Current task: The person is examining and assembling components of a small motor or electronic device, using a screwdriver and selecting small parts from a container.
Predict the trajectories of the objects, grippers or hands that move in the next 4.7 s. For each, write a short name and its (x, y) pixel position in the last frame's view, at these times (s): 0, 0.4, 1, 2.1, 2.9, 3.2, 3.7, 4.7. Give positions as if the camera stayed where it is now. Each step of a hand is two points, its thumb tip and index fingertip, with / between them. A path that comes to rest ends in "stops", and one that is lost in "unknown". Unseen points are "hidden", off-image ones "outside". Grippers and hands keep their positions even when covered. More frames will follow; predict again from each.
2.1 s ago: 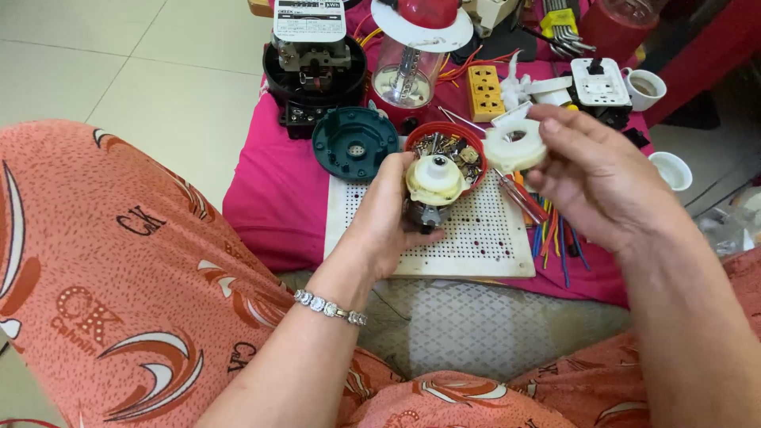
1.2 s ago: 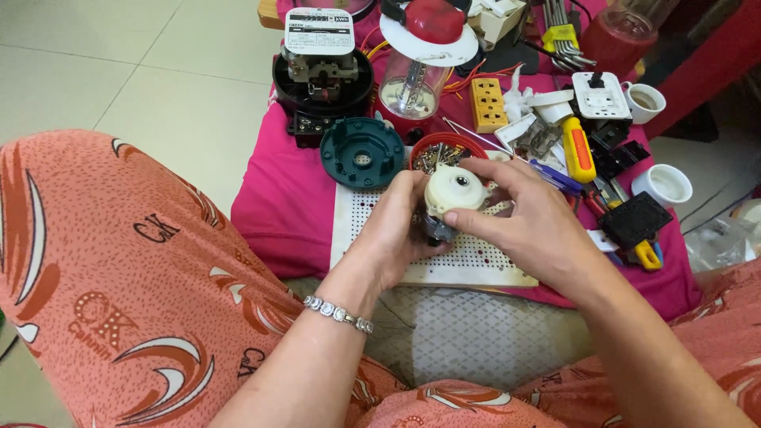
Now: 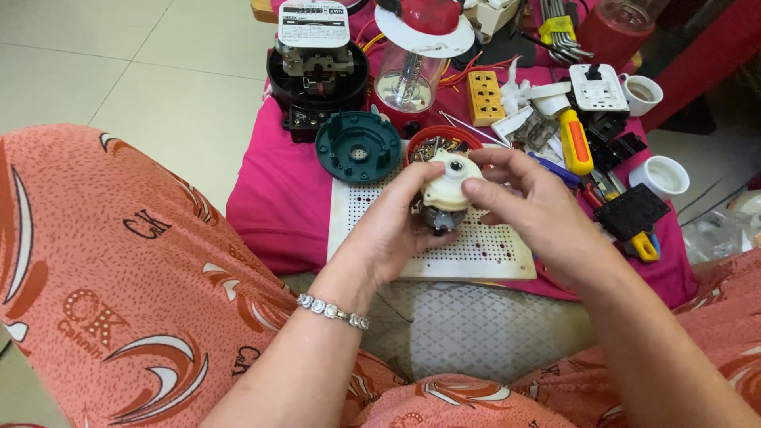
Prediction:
small electric motor with cream gear housing: (445, 206) (444, 214) (436, 201) (428, 195) (406, 196) (405, 198) (402, 195) (402, 187)
round cream plastic cover: (453, 177) (457, 194) (448, 183) (434, 182) (416, 193) stops
red round container of screws: (442, 151) (442, 151) (442, 151) (442, 151) (453, 165) (461, 177) (472, 198) (474, 193)
left hand: (431, 165)/(457, 170) (443, 181)/(450, 168) (426, 166)/(448, 170) (422, 143)/(442, 195) (418, 158)/(393, 179) (416, 162)/(398, 185) (422, 163)/(391, 183) (420, 161)/(383, 185)
right hand: (473, 189)/(465, 161) (480, 197)/(461, 193) (471, 192)/(450, 178) (448, 192)/(437, 169) (479, 197)/(473, 189) (497, 211)/(488, 204) (487, 209)/(456, 204) (486, 199)/(455, 190)

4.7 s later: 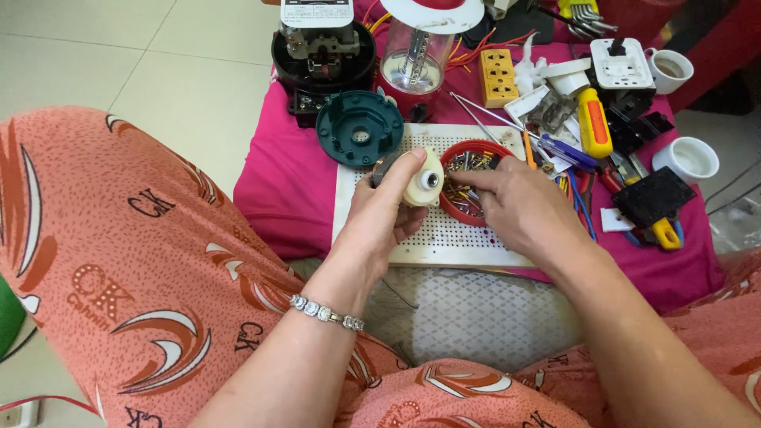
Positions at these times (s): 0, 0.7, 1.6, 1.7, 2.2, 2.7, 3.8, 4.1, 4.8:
left hand: (423, 148)/(388, 175) (423, 148)/(389, 174) (416, 155)/(418, 173) (416, 156)/(416, 172) (419, 155)/(421, 171) (419, 156)/(415, 171) (418, 156)/(422, 174) (422, 150)/(390, 174) (400, 146)/(373, 171)
right hand: (492, 186)/(460, 179) (515, 171)/(480, 164) (525, 197)/(492, 195) (544, 191)/(508, 197) (550, 190)/(521, 197) (543, 191)/(511, 197) (518, 161)/(519, 155) (516, 195)/(519, 182) (495, 186)/(463, 183)

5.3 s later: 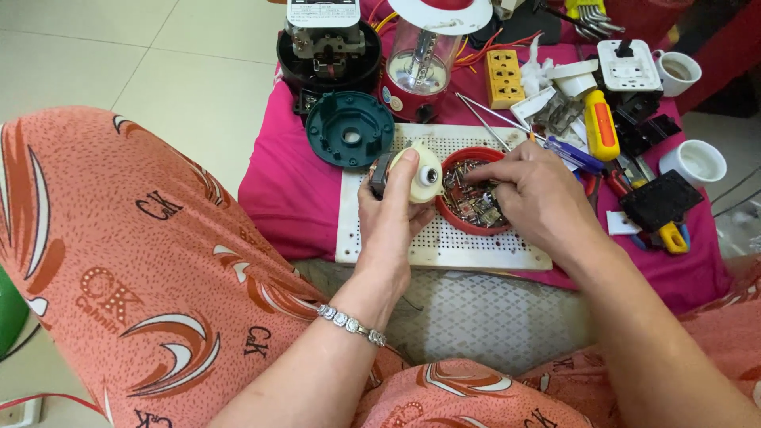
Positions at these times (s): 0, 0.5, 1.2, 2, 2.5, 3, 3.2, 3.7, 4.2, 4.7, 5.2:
right hand: (511, 189)/(474, 184) (502, 186)/(473, 171) (496, 190)/(465, 186) (497, 196)/(459, 200) (491, 198)/(461, 203) (484, 194)/(465, 202) (468, 199)/(462, 195) (464, 204)/(461, 200) (460, 206)/(462, 203) (465, 207)/(463, 203) (461, 204)/(455, 201)

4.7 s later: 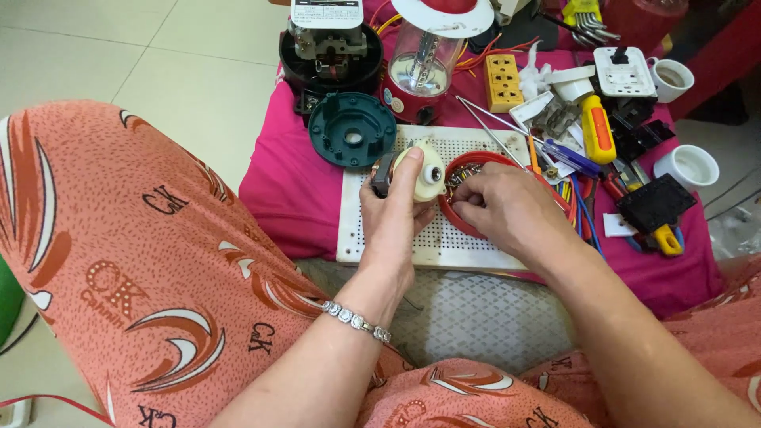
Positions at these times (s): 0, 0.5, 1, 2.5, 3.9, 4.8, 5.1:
small electric motor with cream gear housing: (407, 174) (407, 174) (407, 173) (421, 183) (412, 172) stops
round cream plastic cover: (427, 174) (428, 172) (427, 172) (441, 189) (439, 177) stops
left hand: (421, 148)/(379, 174) (423, 145)/(378, 172) (420, 146)/(378, 171) (452, 160)/(392, 167) (466, 170)/(378, 151) (466, 180)/(376, 144) (466, 180)/(376, 144)
right hand: (463, 208)/(461, 204) (460, 204)/(453, 202) (459, 206)/(454, 199) (466, 166)/(462, 162) (473, 168)/(468, 170) (479, 167)/(473, 170) (480, 167)/(470, 168)

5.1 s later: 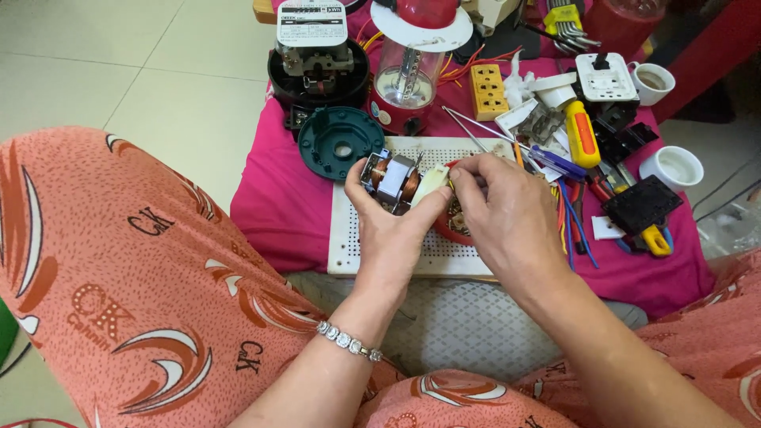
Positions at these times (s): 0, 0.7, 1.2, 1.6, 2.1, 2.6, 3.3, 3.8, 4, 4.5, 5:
right hand: (465, 174)/(456, 175) (462, 181)/(452, 181) (466, 176)/(459, 185) (459, 182)/(460, 192) (461, 187)/(463, 190) (465, 183)/(464, 187) (464, 181)/(460, 190) (465, 183)/(462, 188) (462, 182)/(462, 181) (463, 178)/(459, 181) (466, 176)/(464, 187)

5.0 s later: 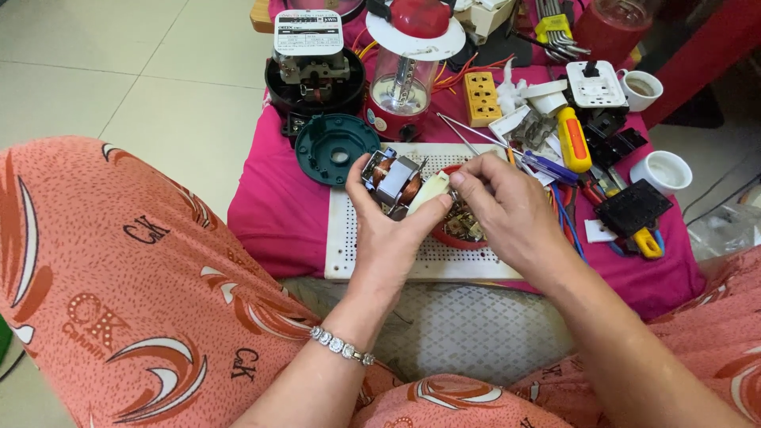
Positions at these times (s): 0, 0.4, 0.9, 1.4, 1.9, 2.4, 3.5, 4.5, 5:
small electric motor with cream gear housing: (400, 182) (399, 185) (400, 184) (398, 183) (399, 183) (398, 181) (395, 175) (416, 190) (398, 188)
round cream plastic cover: (430, 191) (429, 193) (430, 195) (428, 192) (429, 192) (429, 191) (414, 175) (434, 190) (415, 189)
left hand: (452, 199)/(365, 153) (450, 200)/(363, 152) (450, 200)/(365, 151) (451, 199)/(363, 150) (450, 199)/(362, 151) (450, 199)/(361, 149) (403, 160)/(360, 159) (410, 172)/(421, 170) (397, 165)/(373, 168)
right hand: (462, 179)/(460, 190) (462, 186)/(455, 190) (462, 186)/(459, 188) (462, 183)/(456, 191) (460, 185)/(456, 192) (463, 179)/(455, 185) (447, 167)/(431, 184) (456, 194)/(441, 160) (503, 197)/(480, 185)

